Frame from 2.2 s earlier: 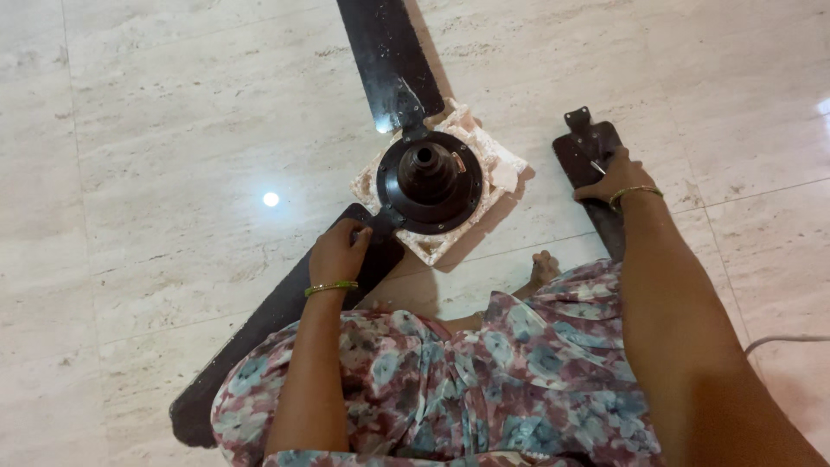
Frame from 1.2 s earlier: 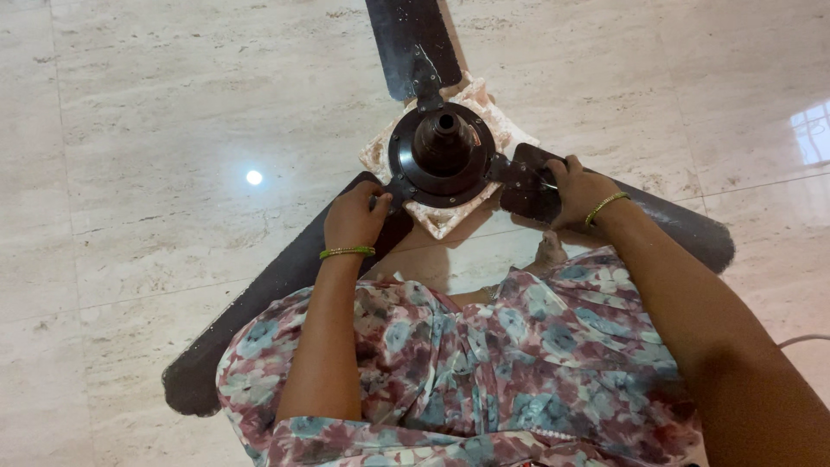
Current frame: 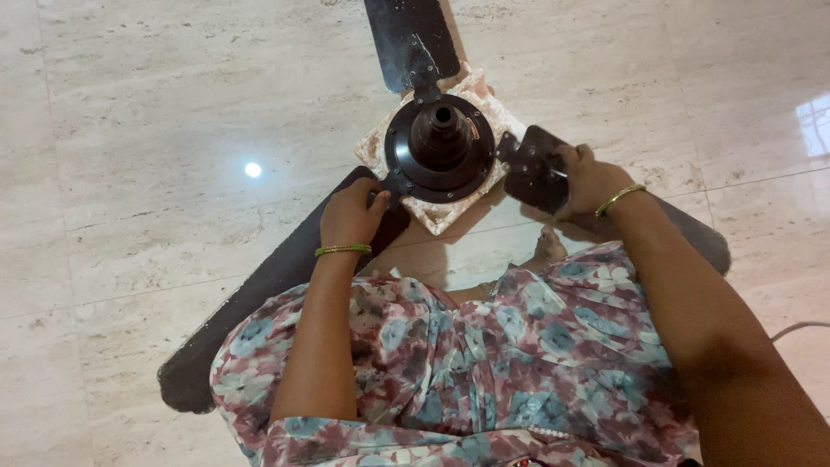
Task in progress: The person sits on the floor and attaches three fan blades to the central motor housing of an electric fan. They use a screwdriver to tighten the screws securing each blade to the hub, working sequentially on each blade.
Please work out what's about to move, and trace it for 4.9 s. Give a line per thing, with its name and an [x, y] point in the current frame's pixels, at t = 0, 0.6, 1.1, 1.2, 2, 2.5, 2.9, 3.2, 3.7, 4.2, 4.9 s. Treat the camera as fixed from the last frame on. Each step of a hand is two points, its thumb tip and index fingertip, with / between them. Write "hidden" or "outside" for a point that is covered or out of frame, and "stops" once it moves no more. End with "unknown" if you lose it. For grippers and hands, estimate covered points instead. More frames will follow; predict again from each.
dark brown fan blade: [617, 208] [613, 207] [614, 206] [616, 208] [611, 206] [612, 205] [606, 208] [610, 215] [609, 228] [603, 222] [597, 213]
small black-handled screwdriver: [564, 176] [548, 185] [557, 177] [554, 178] [517, 162] [503, 170] [496, 170] [493, 175] [494, 174] [491, 175] [490, 163]
left hand: [387, 193]/[377, 190] [387, 194]/[377, 193] [388, 195]/[378, 194] [389, 196]/[378, 195] [387, 197]/[377, 197] [390, 200]/[379, 198] [390, 203]/[379, 199] [401, 208]/[389, 204] [411, 216]/[398, 209] [413, 218]/[398, 213] [406, 231]/[410, 227]
right hand: [557, 225]/[564, 151] [549, 234]/[547, 159] [558, 224]/[558, 150] [554, 229]/[553, 153] [504, 177]/[513, 149] [489, 183]/[492, 151] [486, 184]/[486, 152] [487, 188]/[493, 167] [487, 186]/[493, 171] [487, 173]/[490, 174] [480, 182]/[484, 154]

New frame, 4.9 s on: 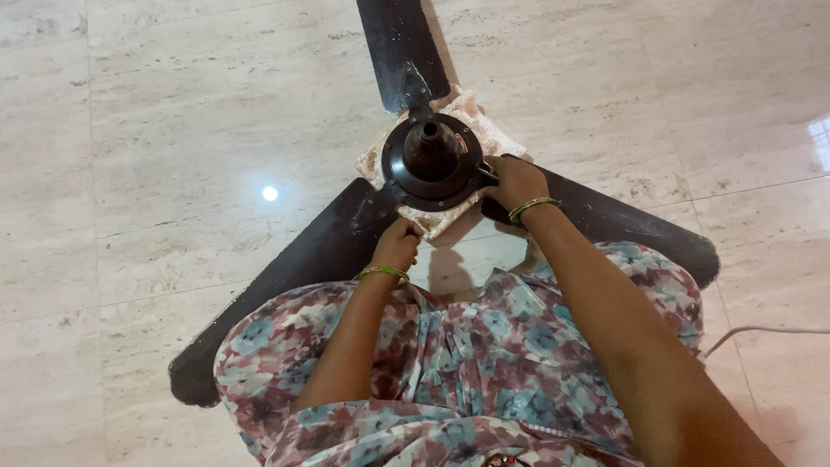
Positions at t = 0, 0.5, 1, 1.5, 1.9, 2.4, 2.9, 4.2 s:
dark brown fan blade: [599, 223] [576, 226] stops
small black-handled screwdriver: [493, 175] [441, 262] [433, 254] [439, 236] [494, 163] [472, 169] [474, 161] [493, 164]
left hand: [416, 239]/[420, 236] [438, 260]/[440, 250] [429, 251]/[436, 247] [429, 242]/[435, 238] [436, 238]/[441, 237] [443, 239]/[446, 237] stops
right hand: [483, 192]/[487, 167] [444, 279]/[437, 259] [433, 262]/[421, 241] [437, 246]/[437, 236] [482, 182]/[477, 174] [463, 181]/[460, 176] [461, 182]/[463, 173] [470, 174]/[485, 180]

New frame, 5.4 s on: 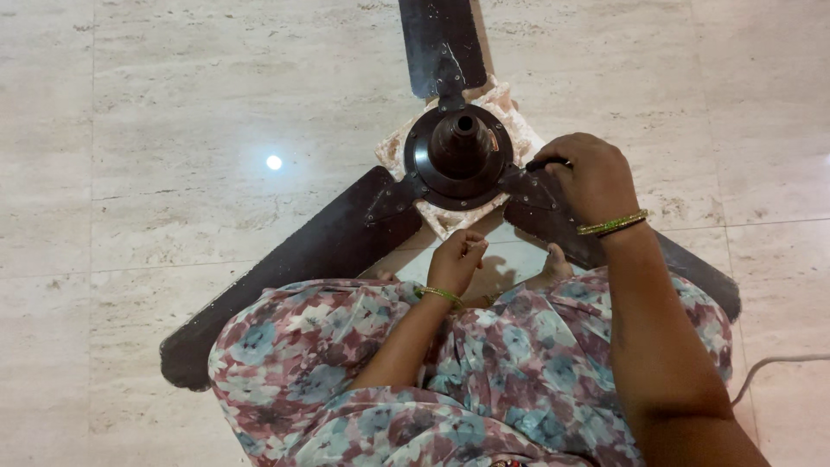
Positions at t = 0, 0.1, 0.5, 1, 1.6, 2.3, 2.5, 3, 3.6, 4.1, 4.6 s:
small black-handled screwdriver: [539, 165] [538, 165] [529, 168] [524, 168] [523, 172] [518, 153] [525, 160] [523, 159] [517, 162] [517, 155] [519, 155]
right hand: [548, 169]/[542, 157] [547, 169]/[541, 158] [539, 170]/[533, 164] [529, 167]/[531, 159] [519, 156]/[551, 173] [508, 150]/[514, 145] [520, 142]/[524, 131] [516, 148]/[514, 128] [508, 164]/[499, 142] [514, 159]/[507, 141] [511, 158]/[504, 136]

